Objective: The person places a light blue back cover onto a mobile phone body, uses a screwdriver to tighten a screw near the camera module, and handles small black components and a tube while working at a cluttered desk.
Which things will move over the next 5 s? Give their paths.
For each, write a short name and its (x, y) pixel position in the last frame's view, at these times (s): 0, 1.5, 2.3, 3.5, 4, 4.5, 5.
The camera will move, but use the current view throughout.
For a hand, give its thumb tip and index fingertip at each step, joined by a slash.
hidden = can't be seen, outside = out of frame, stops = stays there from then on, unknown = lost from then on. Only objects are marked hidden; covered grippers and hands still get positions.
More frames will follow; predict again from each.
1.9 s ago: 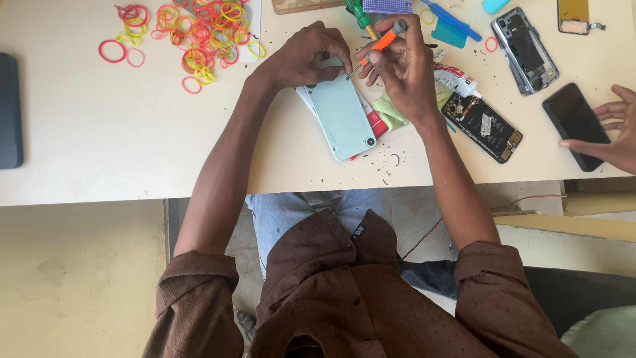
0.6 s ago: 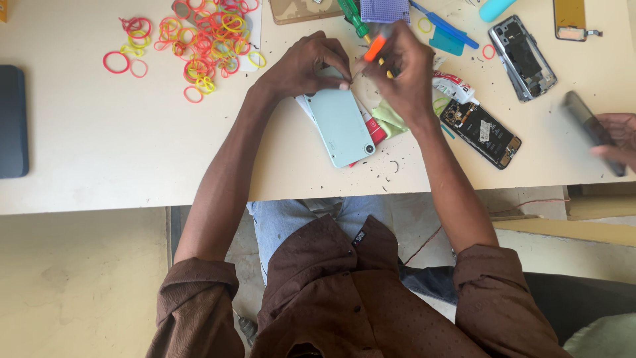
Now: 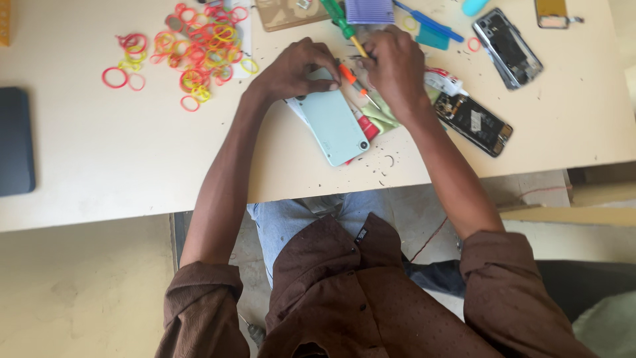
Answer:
green and yellow screwdriver: (351, 36) (371, 31) (346, 38) (355, 40) (364, 34) (371, 35) (365, 36)
right hand: (361, 59)/(371, 47) (364, 37)/(368, 16) (355, 54)/(341, 36) (338, 60)/(339, 45) (343, 50)/(348, 42) (351, 52)/(352, 40) (352, 50)/(349, 41)

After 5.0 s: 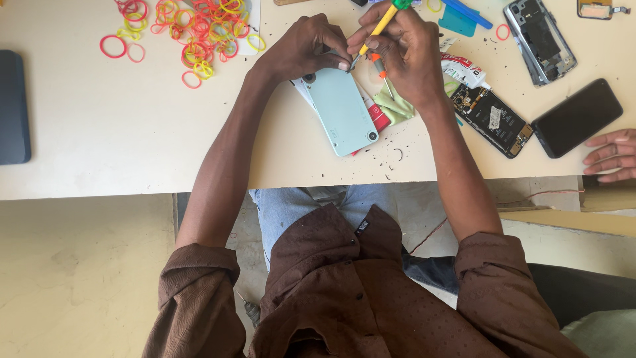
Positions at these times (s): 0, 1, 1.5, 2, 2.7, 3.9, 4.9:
green and yellow screwdriver: (386, 19) (370, 17) (377, 16) (382, 23) (384, 17) (404, 9) (369, 34)
left hand: (347, 70)/(347, 63) (347, 74)/(351, 59) (348, 73)/(351, 61) (347, 76)/(352, 64) (347, 75)/(352, 61) (349, 77)/(355, 60) outside/(328, 3)
right hand: (370, 34)/(367, 25) (347, 37)/(352, 31) (355, 40)/(358, 33) (360, 44)/(356, 35) (354, 42)/(360, 34) (389, 23)/(387, 15) (378, 74)/(382, 40)

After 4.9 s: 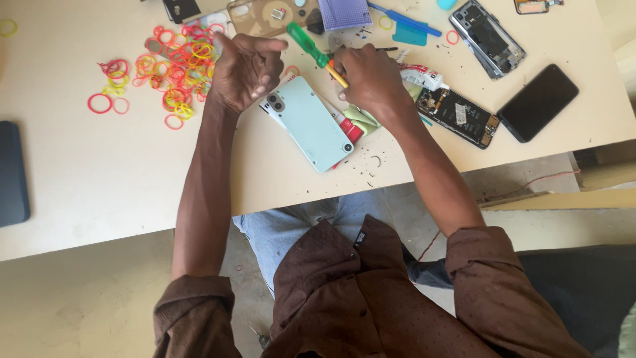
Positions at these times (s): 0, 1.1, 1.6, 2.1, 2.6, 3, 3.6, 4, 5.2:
green and yellow screwdriver: (327, 65) (336, 87) (336, 87) (336, 81) (338, 77) (251, 101) stops
left hand: (238, 39)/(282, 45) (259, 29)/(259, 22) (221, 23)/(218, 29) (242, 26)/(232, 35) (243, 27)/(235, 41) (272, 46)/(280, 34) (280, 49)/(288, 37) (316, 61)/(321, 56) (281, 57)/(280, 62)
right hand: (341, 97)/(339, 68) (345, 107)/(361, 84) (324, 73)/(325, 60) (353, 83)/(344, 72) (355, 69)/(355, 59) (340, 69)/(340, 57) (352, 67)/(349, 64) (323, 60)/(325, 54) (300, 91)/(301, 86)

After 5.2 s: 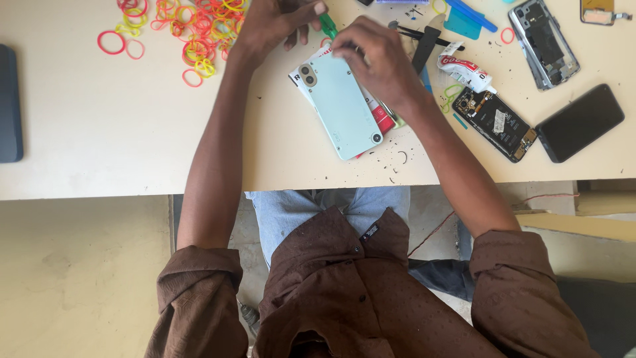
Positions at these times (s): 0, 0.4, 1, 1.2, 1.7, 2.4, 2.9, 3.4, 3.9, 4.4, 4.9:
green and yellow screwdriver: (332, 32) (332, 32) (332, 32) (332, 32) (338, 39) (293, 12) (282, 15) (276, 17) (265, 20) (255, 21) (263, 20)
left hand: (319, 9)/(315, 15) (316, 5)/(316, 9) (321, 23)/(321, 22) (314, 55)/(320, 47) (307, 59)/(314, 52) (307, 61)/(313, 54) (308, 62)/(314, 54) (308, 62)/(315, 56) (309, 66)/(315, 57) stops
right hand: (336, 51)/(338, 47) (317, 64)/(316, 59) (359, 33)/(344, 22) (379, 65)/(380, 56) (379, 58)/(379, 57) (335, 17)/(325, 0) (330, 21)/(316, 5) (329, 24)/(313, 6) (306, 33)/(310, 28) stops

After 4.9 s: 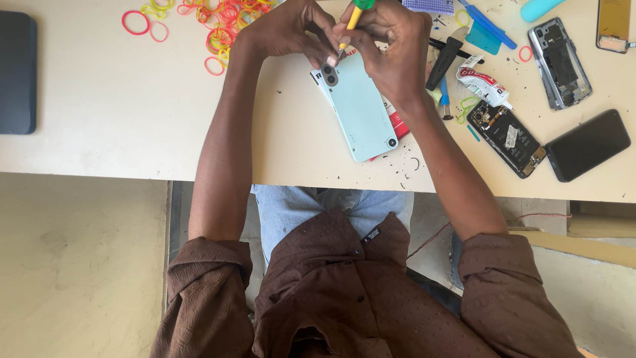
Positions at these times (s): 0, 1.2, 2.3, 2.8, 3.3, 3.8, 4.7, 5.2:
green and yellow screwdriver: (356, 16) (361, 20) (365, 14) (368, 16) (362, 19) (344, 17) (388, 51) (377, 54)
right hand: (339, 27)/(345, 23) (340, 32)/(342, 24) (337, 29)/(340, 26) (348, 33)/(353, 31) (347, 32)/(345, 32) (336, 31)/(334, 32) (383, 78)/(395, 57) (436, 67)/(441, 49)

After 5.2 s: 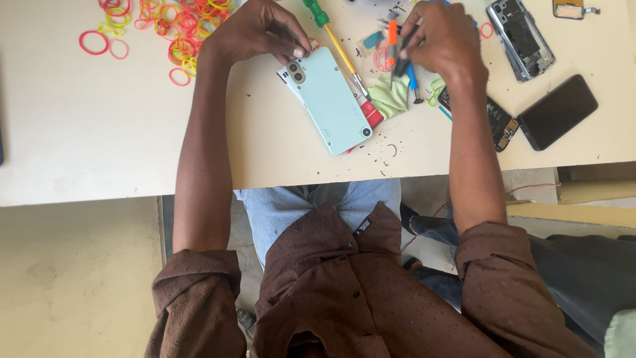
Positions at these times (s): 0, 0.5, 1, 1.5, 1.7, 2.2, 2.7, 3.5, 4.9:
light blue phone: (330, 100) (328, 101) (329, 101) (328, 102) (327, 101) (329, 101) (325, 98) (326, 96) (312, 69)
orange screwdriver: (392, 44) (404, 31) (399, 27) (390, 23) (392, 20) (391, 19) hidden hidden hidden
green and yellow screwdriver: (335, 44) (335, 44) (335, 44) (335, 44) (335, 44) (335, 44) (335, 44) (335, 44) (260, 21)
red and white flat packet: (336, 100) (336, 100) (336, 100) (336, 100) (336, 100) (336, 100) (336, 100) (336, 100) (322, 71)
black flat pry tool: (405, 55) hidden hidden hidden hidden hidden hidden (430, 25) (430, 25)
left hand: (297, 54)/(307, 46) (298, 55)/(306, 46) (298, 55)/(305, 47) (297, 56)/(305, 46) (298, 57)/(304, 47) (301, 54)/(306, 45) (317, 55)/(334, 44) (307, 59)/(324, 34) (334, 83)/(303, 39)
right hand: (404, 53)/(405, 35) (407, 49)/(400, 32) (396, 32)/(389, 25) (383, 29)/(381, 23) (394, 29)/(381, 18) (388, 22)/(384, 18) (358, 19)/(357, 14) (351, 26)/(351, 20) (355, 34)/(351, 28)

